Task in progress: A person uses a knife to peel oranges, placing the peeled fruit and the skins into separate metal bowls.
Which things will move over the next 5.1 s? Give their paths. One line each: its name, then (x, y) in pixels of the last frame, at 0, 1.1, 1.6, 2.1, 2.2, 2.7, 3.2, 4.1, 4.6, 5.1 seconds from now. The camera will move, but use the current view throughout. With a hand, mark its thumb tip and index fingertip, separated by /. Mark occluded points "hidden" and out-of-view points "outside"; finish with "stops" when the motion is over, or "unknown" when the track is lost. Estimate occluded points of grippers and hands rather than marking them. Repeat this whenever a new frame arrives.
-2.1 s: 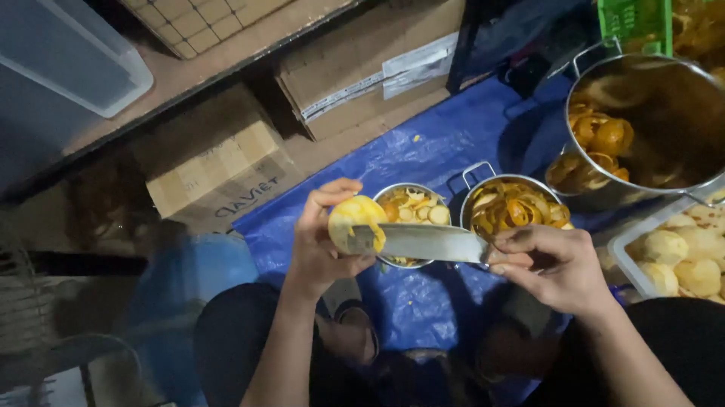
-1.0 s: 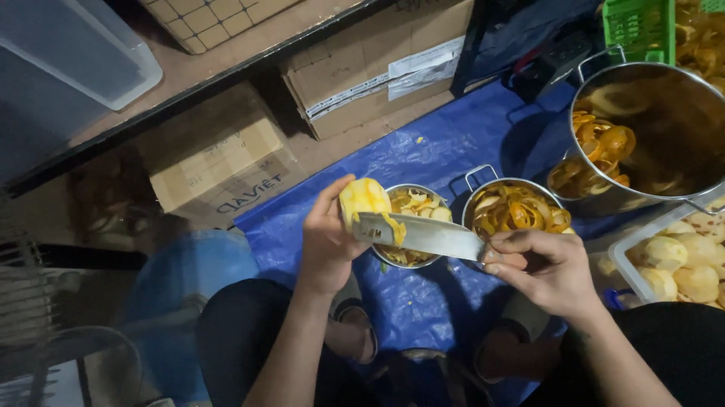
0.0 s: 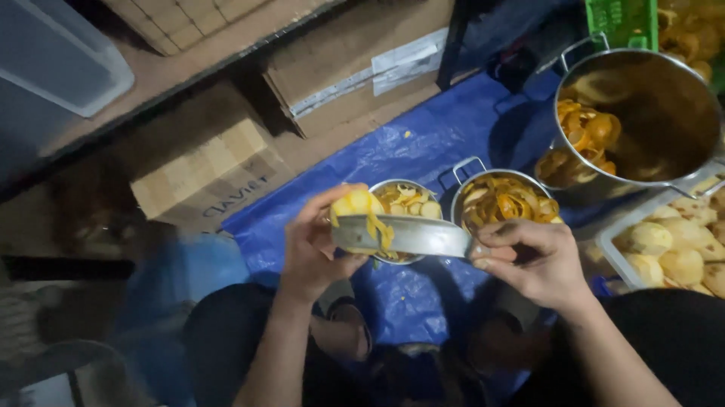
knife with orange handle: (421, 236) (422, 235) (426, 231) (431, 221) (438, 227) (430, 232) (434, 226) (438, 234) (442, 229) (432, 234)
pale peeled orange: (357, 215) (346, 209) (343, 211) (353, 215) (337, 203) (346, 211) (342, 210) (360, 228) (357, 225) (348, 215)
left hand: (377, 264)/(351, 190) (369, 246)/(331, 183) (368, 250)/(335, 185) (369, 247)/(346, 188) (359, 233)/(320, 177) (366, 240)/(336, 189) (363, 241)/(333, 189) (372, 257)/(362, 202) (372, 256)/(356, 197) (367, 240)/(342, 191)
right hand: (471, 262)/(483, 243) (470, 265)/(483, 245) (473, 260)/(485, 242) (482, 254)/(490, 236) (486, 259)/(496, 241) (480, 263)/(491, 245) (486, 257)/(498, 242) (488, 261)/(491, 243) (493, 259)/(498, 240) (484, 260)/(489, 245)

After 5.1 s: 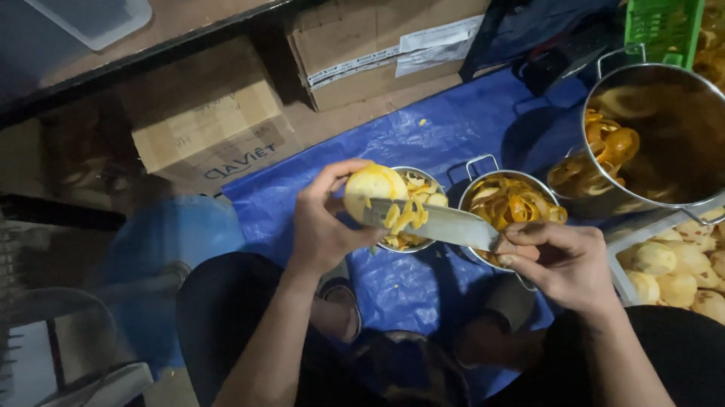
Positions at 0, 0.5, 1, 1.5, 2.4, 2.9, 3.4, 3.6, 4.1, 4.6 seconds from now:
pale peeled orange: (375, 194) (384, 202) (390, 212) (395, 222) (393, 204) (395, 205) (390, 198) (405, 215) (388, 185) (393, 194)
left hand: (391, 223)/(372, 169) (398, 232)/(385, 177) (402, 239)/(395, 188) (403, 249)/(409, 197) (405, 237)/(387, 184) (404, 238)/(394, 187) (397, 229)/(386, 175) (410, 256)/(402, 187) (393, 220)/(374, 160) (402, 233)/(374, 167)

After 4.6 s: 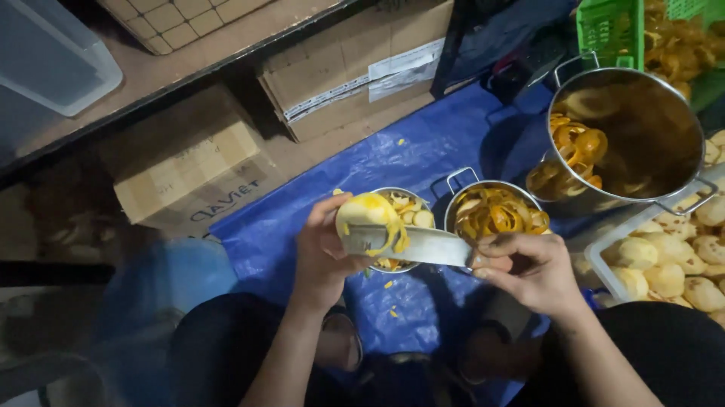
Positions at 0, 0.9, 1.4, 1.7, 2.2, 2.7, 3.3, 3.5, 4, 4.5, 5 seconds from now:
knife with orange handle: (426, 245) (424, 247) (424, 247) (427, 246) (429, 248) (431, 246) (409, 244) (405, 246) (420, 261) (561, 299) (590, 328)
pale peeled orange: (367, 223) (360, 223) (363, 225) (363, 226) (363, 233) (381, 258) (284, 198) (294, 206) (367, 229) (587, 256) (517, 255)
left hand: (380, 261)/(347, 198) (373, 260)/(345, 192) (375, 265)/(350, 195) (379, 265)/(351, 194) (368, 266)/(356, 203) (374, 285)/(387, 223) (293, 213)/(261, 184) (296, 225)/(270, 188) (376, 266)/(346, 204) (571, 287)/(579, 210) (516, 283)/(494, 217)
right hand: (473, 272)/(484, 253) (475, 273)/(487, 254) (473, 273)/(484, 254) (476, 273)/(486, 254) (480, 273)/(489, 256) (483, 271)/(489, 248) (431, 258)/(432, 270) (429, 260)/(427, 274) (445, 284)/(443, 297) (574, 348)/(582, 341) (639, 391)/(662, 376)

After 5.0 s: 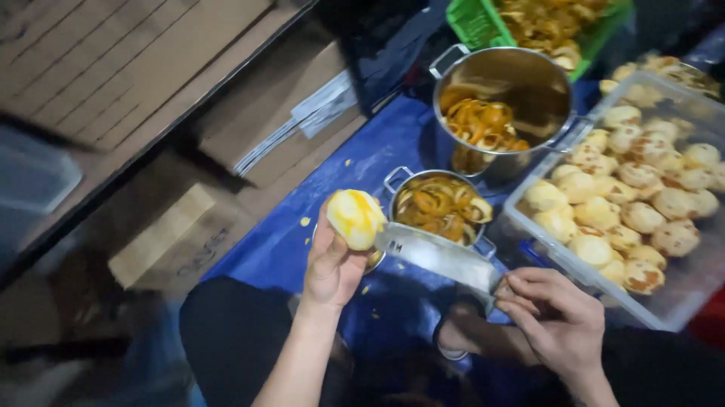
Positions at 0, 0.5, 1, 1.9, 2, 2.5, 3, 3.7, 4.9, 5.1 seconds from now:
knife with orange handle: (453, 262) (360, 272) (359, 271) (339, 276) (335, 274) (327, 266) (365, 255) hidden (566, 241) (618, 231)
pale peeled orange: (355, 218) (283, 247) (290, 255) (305, 275) (308, 275) (325, 279) (250, 267) (390, 197) hidden hidden
left hand: (344, 237)/(341, 195) (272, 270)/(282, 222) (284, 280)/(278, 238) (281, 275)/(303, 249) (284, 272)/(307, 246) (306, 295)/(312, 260) (234, 275)/(249, 263) (374, 192)/(395, 193) (329, 264)/(317, 256) (351, 269)/(334, 244)
right hand: (500, 303)/(511, 285) (404, 294)/(408, 275) (403, 286)/(405, 267) (376, 283)/(381, 272) (372, 283)/(376, 265) (365, 275)/(367, 259) (386, 270)/(391, 273) (403, 278)/(406, 287) (584, 271)/(593, 279) (626, 285)/(644, 275)

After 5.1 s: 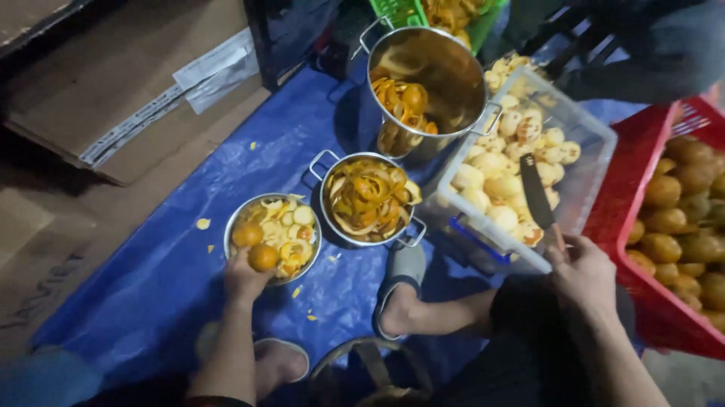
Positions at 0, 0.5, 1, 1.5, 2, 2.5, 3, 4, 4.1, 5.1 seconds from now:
knife with orange handle: (540, 203) (358, 236) (290, 264) (273, 266) (254, 279) (250, 280) (259, 282) (258, 261) (258, 260) (258, 286)
orange with skin on: (263, 258) (232, 255) (83, 322) (103, 307) (153, 267) (198, 256) (234, 277) (217, 278) (211, 276) (196, 288)
left hand: (275, 271)/(249, 245) (238, 252)/(213, 256) (65, 320)/(92, 296) (85, 299)/(95, 272) (113, 266)/(136, 254) (158, 260)/(170, 244) (209, 272)/(221, 263) (182, 263)/(217, 260) (174, 256)/(212, 254) (243, 306)/(194, 248)
right hand: (553, 248)/(558, 237) (392, 283)/(389, 258) (323, 302)/(323, 282) (312, 308)/(315, 279) (319, 320)/(326, 301) (313, 325)/(321, 310) (310, 316)/(317, 310) (304, 289)/(306, 278) (303, 288)/(307, 277) (329, 319)/(336, 302)

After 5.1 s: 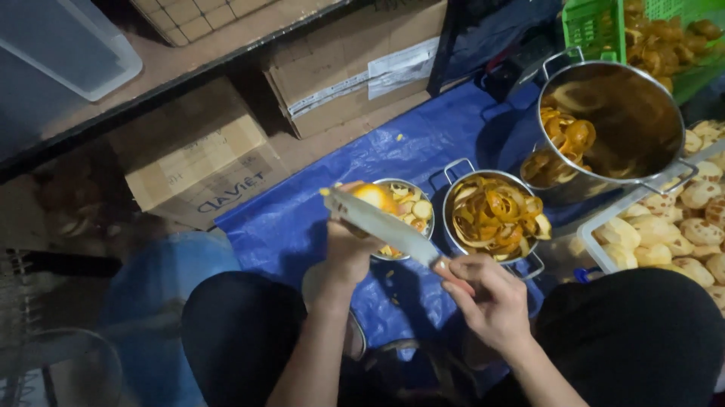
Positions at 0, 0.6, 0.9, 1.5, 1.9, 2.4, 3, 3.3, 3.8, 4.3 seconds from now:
knife with orange handle: (397, 234) (407, 235) (411, 219) (386, 187) (393, 196) (401, 209) (395, 206) (402, 200) (393, 212) (386, 193)
orange with skin on: (370, 208) (369, 213) (367, 206) (367, 179) (374, 186) (375, 198) (386, 199) (374, 188) (386, 202) (387, 192)
left hand: (389, 239)/(363, 186) (393, 246)/(369, 191) (394, 248)/(371, 174) (405, 208)/(361, 151) (397, 214)/(371, 155) (391, 231)/(386, 165) (400, 244)/(392, 152) (397, 216)/(376, 157) (398, 231)/(404, 170) (413, 223)/(383, 164)
right hand: (444, 285)/(455, 275) (462, 283)/(473, 267) (468, 258)/(482, 242) (416, 217)/(421, 161) (426, 216)/(416, 168) (435, 225)/(417, 179) (431, 223)/(407, 188) (430, 221)/(415, 178) (432, 229)/(412, 186) (420, 220)/(404, 179)

